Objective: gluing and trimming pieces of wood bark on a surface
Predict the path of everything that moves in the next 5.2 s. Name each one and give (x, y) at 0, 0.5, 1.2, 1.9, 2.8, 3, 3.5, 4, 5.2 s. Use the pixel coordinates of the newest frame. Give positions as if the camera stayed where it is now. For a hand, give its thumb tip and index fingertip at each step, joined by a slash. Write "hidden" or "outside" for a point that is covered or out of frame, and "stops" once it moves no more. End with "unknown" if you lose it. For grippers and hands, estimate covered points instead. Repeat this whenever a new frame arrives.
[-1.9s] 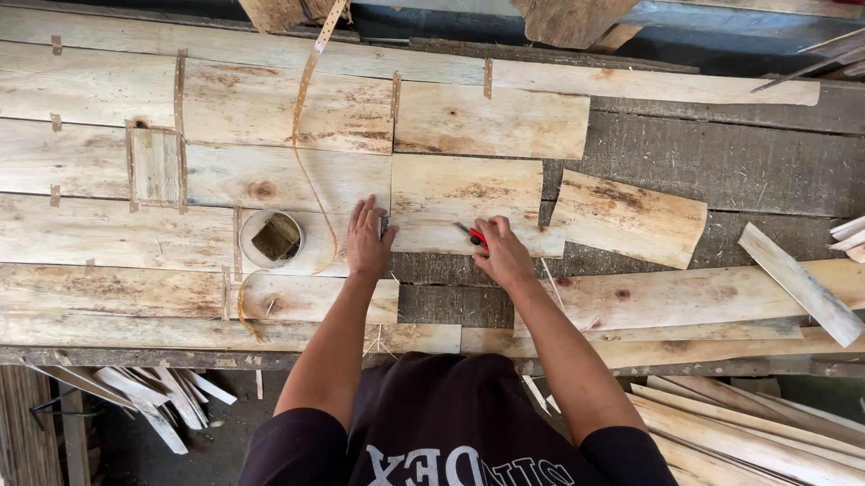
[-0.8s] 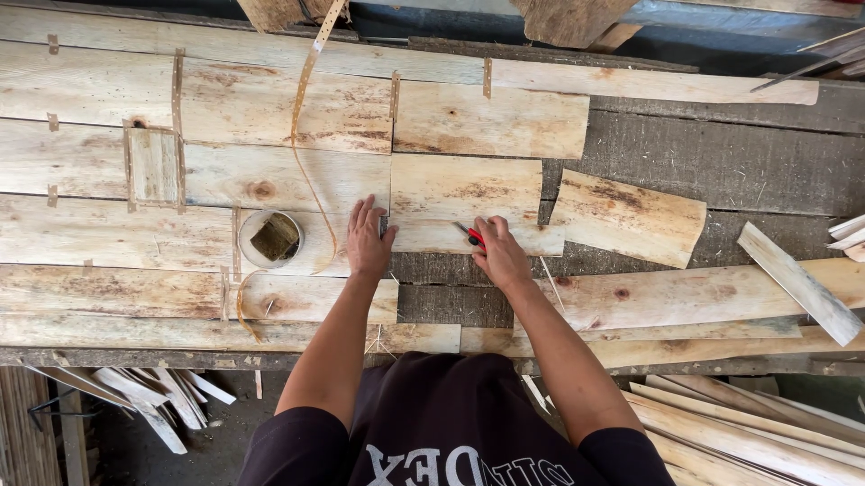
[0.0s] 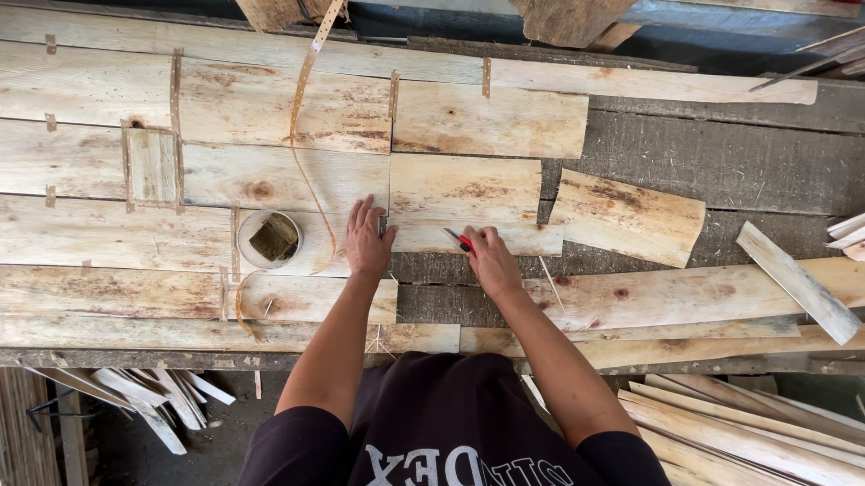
red utility knife: (462, 242) (463, 244) (464, 243) (417, 218) (409, 217) (408, 216) (408, 215) (418, 215) (463, 216)
left hand: (395, 228)/(382, 214) (401, 232)/(388, 215) (440, 265)/(438, 231) (434, 265)/(435, 233) (435, 264)/(435, 232) (434, 265)/(434, 231) stops
right hand: (467, 254)/(465, 230) (468, 262)/(465, 229) (465, 260)/(466, 231) (427, 223)/(416, 209) (426, 222)/(409, 210) (435, 223)/(408, 211) (436, 221)/(407, 207) (447, 221)/(416, 209) (492, 219)/(459, 210)

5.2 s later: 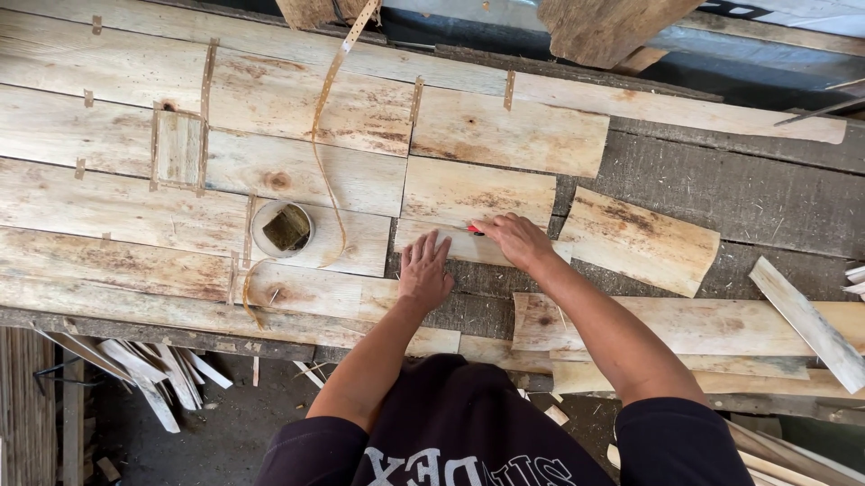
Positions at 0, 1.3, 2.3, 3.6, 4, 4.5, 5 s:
red utility knife: (476, 229) (507, 232) (556, 238) (553, 234) (516, 237) (513, 234) (528, 239)
narrow pale bark strip: (480, 247) (487, 248) (487, 246) (491, 284) (484, 285) stops
left hand: (446, 276)/(445, 236) (481, 250)/(463, 214) (480, 248)/(463, 213) (459, 247)/(461, 230) (459, 239)/(459, 226) (458, 236)/(455, 230) (465, 260)/(459, 259)
right hand: (505, 235)/(472, 223) (532, 236)/(503, 227) (586, 244)/(556, 233) (549, 247)/(560, 244) (512, 255)/(519, 235) (517, 245)/(517, 232) (524, 242)/(529, 239)

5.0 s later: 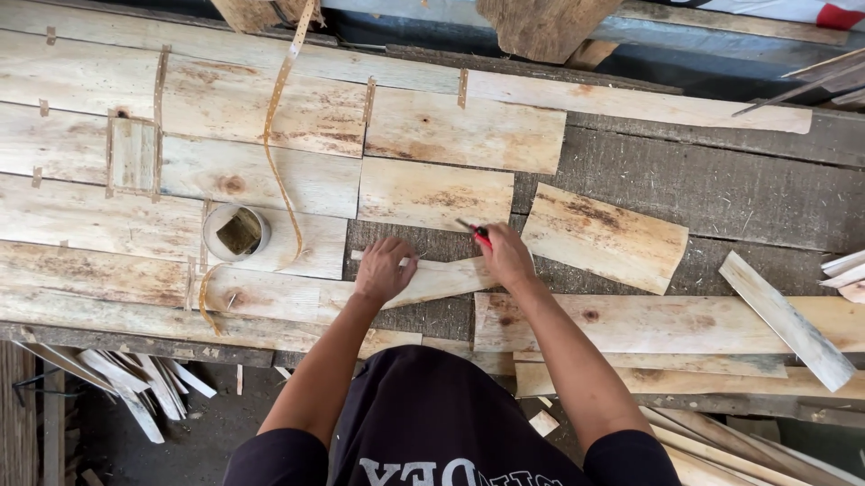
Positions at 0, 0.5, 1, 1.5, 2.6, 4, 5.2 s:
red utility knife: (480, 236) (494, 221) (496, 219) (491, 217) (510, 205) (500, 209) (425, 180)
left hand: (415, 258)/(411, 256) (417, 240)/(416, 202) (420, 237)/(418, 202) (420, 236)/(417, 203) (432, 209)/(416, 175) (432, 219)/(407, 161) (384, 173)/(391, 141)
right hand: (475, 239)/(482, 236) (492, 230)/(502, 204) (493, 231)/(503, 202) (491, 229)/(502, 200) (504, 217)/(514, 190) (498, 224)/(508, 196) (420, 189)/(436, 167)

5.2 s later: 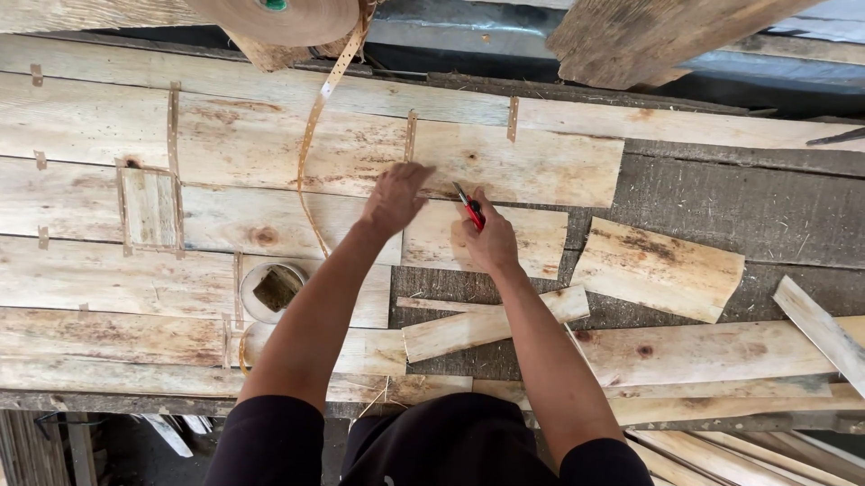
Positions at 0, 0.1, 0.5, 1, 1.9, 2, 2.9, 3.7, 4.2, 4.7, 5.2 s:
red utility knife: (470, 209) (470, 210) (472, 208) (443, 196) (431, 196) (429, 195) (453, 199) (428, 195) (426, 197) (427, 197) (455, 199)
left hand: (426, 203)/(433, 167) (417, 190)/(423, 158) (416, 188)/(424, 163) (414, 188)/(426, 159) stops
right hand: (467, 221)/(482, 193) (466, 222)/(480, 195) (470, 212)/(480, 193) (466, 202)/(452, 189) (454, 203)/(436, 187) (455, 204)/(435, 186) (484, 212)/(458, 189) (453, 202)/(432, 185) (453, 202)/(430, 188) (454, 203)/(432, 187) (490, 209)/(461, 187)

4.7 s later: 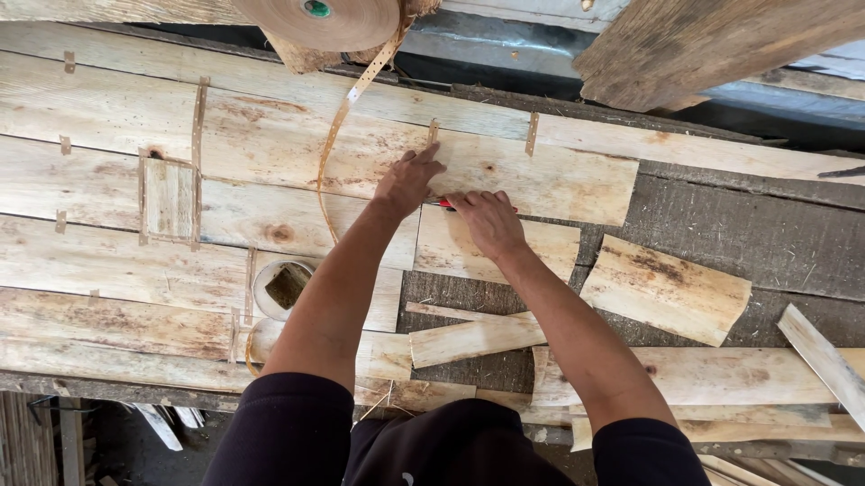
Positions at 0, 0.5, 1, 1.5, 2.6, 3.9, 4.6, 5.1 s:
red utility knife: (446, 204) (473, 207) (496, 213) (475, 241) (471, 221) (476, 200) (472, 207) (480, 228)
left hand: (427, 195)/(443, 171) (429, 191)/(444, 169) (432, 199)/(444, 164) (420, 186)/(442, 164) (407, 214)/(411, 186) (422, 222)/(412, 188) (423, 224)/(415, 191) (423, 223)/(423, 207)
right hand: (473, 211)/(451, 195) (508, 219)/(481, 195) (508, 226)/(500, 208) (474, 250)/(480, 231) (460, 249)/(485, 217) (462, 217)/(484, 210) (462, 220)/(482, 210) (476, 238)/(488, 229)

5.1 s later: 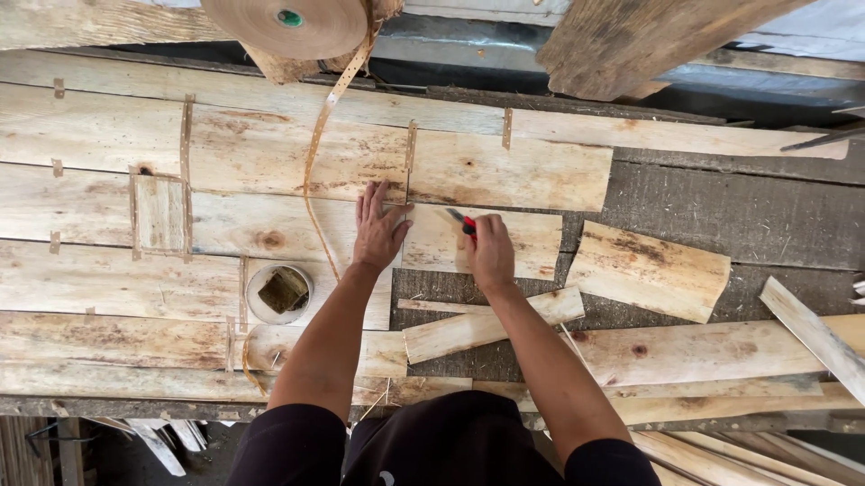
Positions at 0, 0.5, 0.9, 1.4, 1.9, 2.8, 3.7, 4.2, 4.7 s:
red utility knife: (466, 224) (525, 238) (524, 239) (518, 238) (525, 233) (574, 197) (516, 186) (516, 188) (486, 178)
left hand: (410, 222)/(410, 208) (413, 223)/(411, 206) (413, 224)/(410, 208) (409, 229)/(440, 193) (495, 231)/(492, 195) (495, 228)/(491, 193) stops
right hand: (463, 234)/(474, 224) (503, 241)/(532, 240) (504, 242)/(532, 239) (506, 243)/(529, 239) (510, 237)/(532, 238) (562, 201)/(584, 199) (515, 191)/(528, 159) (513, 189)/(530, 163) (485, 175)/(496, 145)

